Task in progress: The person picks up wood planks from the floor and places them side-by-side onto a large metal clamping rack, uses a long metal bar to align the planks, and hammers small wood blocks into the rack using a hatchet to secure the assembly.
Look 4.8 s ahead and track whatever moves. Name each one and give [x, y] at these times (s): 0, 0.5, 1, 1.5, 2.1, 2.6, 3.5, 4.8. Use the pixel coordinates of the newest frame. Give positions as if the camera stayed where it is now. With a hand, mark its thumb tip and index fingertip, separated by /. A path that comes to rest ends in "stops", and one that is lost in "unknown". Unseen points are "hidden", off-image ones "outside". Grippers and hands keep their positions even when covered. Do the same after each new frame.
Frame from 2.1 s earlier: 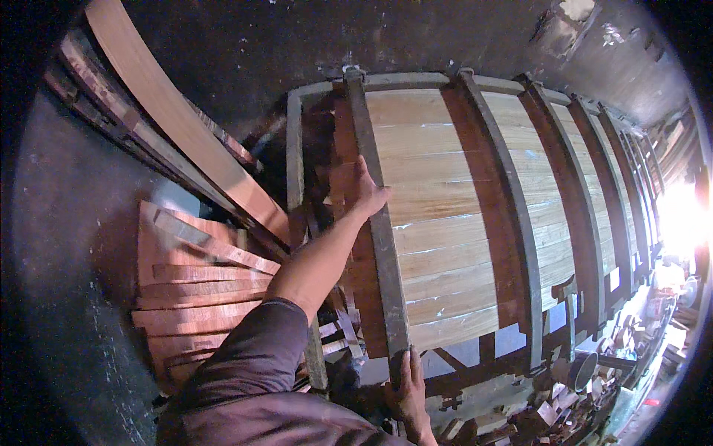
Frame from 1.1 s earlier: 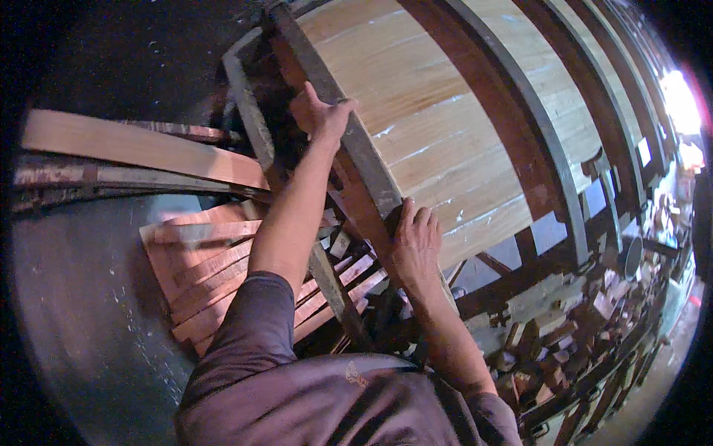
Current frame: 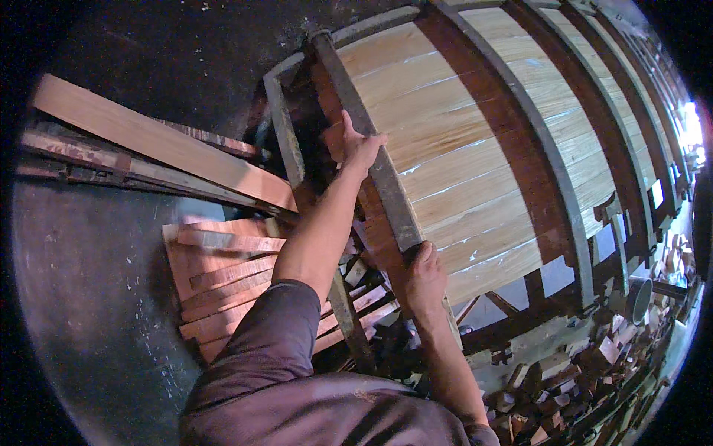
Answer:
long metal bar: [387, 184] [387, 176] [426, 264] stops
hatchet: [616, 234] [616, 234] [616, 234] [616, 234] [616, 234] [594, 212] hidden [641, 267]
left hand: [389, 140]/[345, 113] [400, 167]/[356, 142] [438, 369]/[442, 351] [435, 352]/[442, 337] [521, 343]/[530, 325] [596, 208]/[591, 209] unknown
right hand: [401, 264]/[423, 251] [415, 264]/[430, 238] [471, 421]/[481, 410] [481, 445]/[489, 435] [542, 430]/[551, 418] unknown

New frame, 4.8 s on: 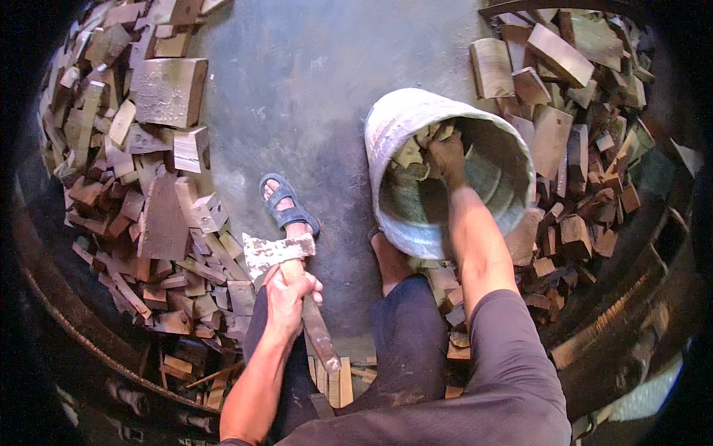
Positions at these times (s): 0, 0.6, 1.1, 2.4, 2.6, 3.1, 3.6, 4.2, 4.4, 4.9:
hatchet: [294, 279] [321, 241] [343, 243] [260, 237] [246, 276] outside outside outside outside outside
large rough wood wedge: hidden hidden [450, 191] [317, 246] [300, 263] outside outside [189, 445] outside outside
long thin wood wedge: hidden hidden hidden hidden [481, 171] outside outside [102, 400] outside [164, 425]
short wood wedge: hidden hidden hidden hidden [443, 206] [311, 336] [169, 441] [181, 440] [184, 440] [191, 439]
left hand: [308, 277]/[308, 274] [342, 247]/[338, 234] [372, 259]/[376, 206] [274, 291]/[307, 210] [264, 314]/[285, 231] outside outside outside outside outside
right hand: [425, 139]/[450, 133] [415, 142]/[437, 131] [432, 205]/[438, 179] [446, 187]/[450, 185] [471, 205]/[475, 188] outside outside [142, 431]/[135, 419] outside outside

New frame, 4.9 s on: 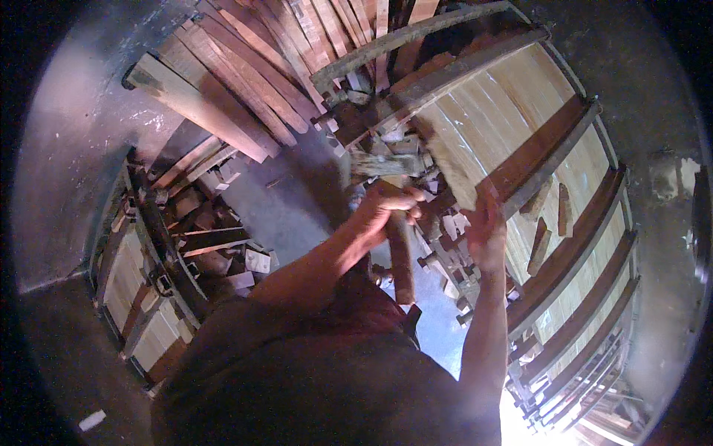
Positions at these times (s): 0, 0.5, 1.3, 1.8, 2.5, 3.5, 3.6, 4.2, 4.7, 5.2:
hatchet: [394, 212] [275, 156] [267, 139] [278, 153] [333, 123] [476, 141] [476, 130] [434, 54] stops
large rough wood wedge: [451, 169] [423, 130] [414, 129] [410, 120] [375, 126] [394, 106] stops
long thin wood wedge: [564, 210] [564, 210] [564, 210] [564, 210] [564, 210] [566, 204] [567, 171] [545, 49] [547, 39] [544, 38]
left hand: [415, 201]/[422, 196] [286, 143]/[287, 139] [278, 129]/[275, 123] [286, 142]/[280, 141] [341, 102]/[338, 98] [484, 155]/[480, 153] [479, 149]/[475, 143] [444, 73]/[438, 64] [449, 77]/[440, 71] [444, 73]/[434, 69]
right hand: [472, 219]/[484, 191] [460, 117]/[441, 104] [443, 110]/[424, 92] [444, 105]/[427, 91] [399, 103]/[392, 89] [560, 220]/[563, 216] [565, 183]/[567, 179] [531, 56]/[535, 51] [535, 39]/[540, 44] [529, 36]/[537, 43]

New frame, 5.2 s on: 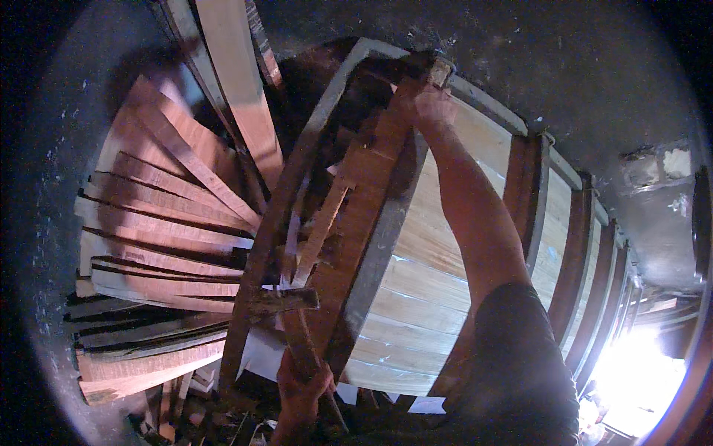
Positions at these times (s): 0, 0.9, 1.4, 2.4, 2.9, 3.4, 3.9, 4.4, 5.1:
hatchet: [299, 334] [307, 319] [313, 310] [466, 285] [496, 211] [439, 296] [392, 178] [468, 143] [431, 137]
long thin wood wedge: [438, 78] [452, 97] [445, 77] [478, 98] stops
left hand: [329, 372]/[312, 348] [332, 355]/[320, 331] [338, 345]/[324, 322] [450, 341]/[450, 300] [370, 300]/[340, 268] [374, 302]/[343, 273] [365, 297]/[338, 269] [374, 303]/[347, 272] [372, 302]/[341, 271]
right hand: [412, 91]/[428, 90] [453, 107]/[449, 104] [428, 96]/[443, 89] [440, 375]/[431, 362] [497, 244]/[513, 229] [467, 266]/[477, 246] [432, 181]/[434, 169] [479, 165]/[477, 157] [452, 159]/[454, 151]

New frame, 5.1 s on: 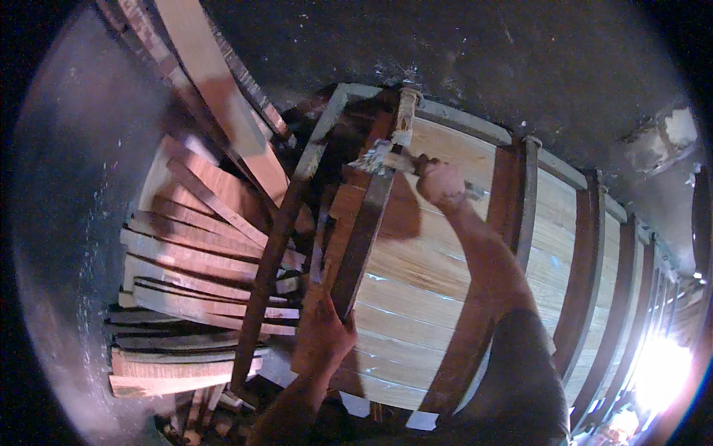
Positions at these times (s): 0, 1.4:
hatchet: [399, 163] [378, 149]
right hand: [422, 179]/[424, 171] [402, 191]/[406, 177]

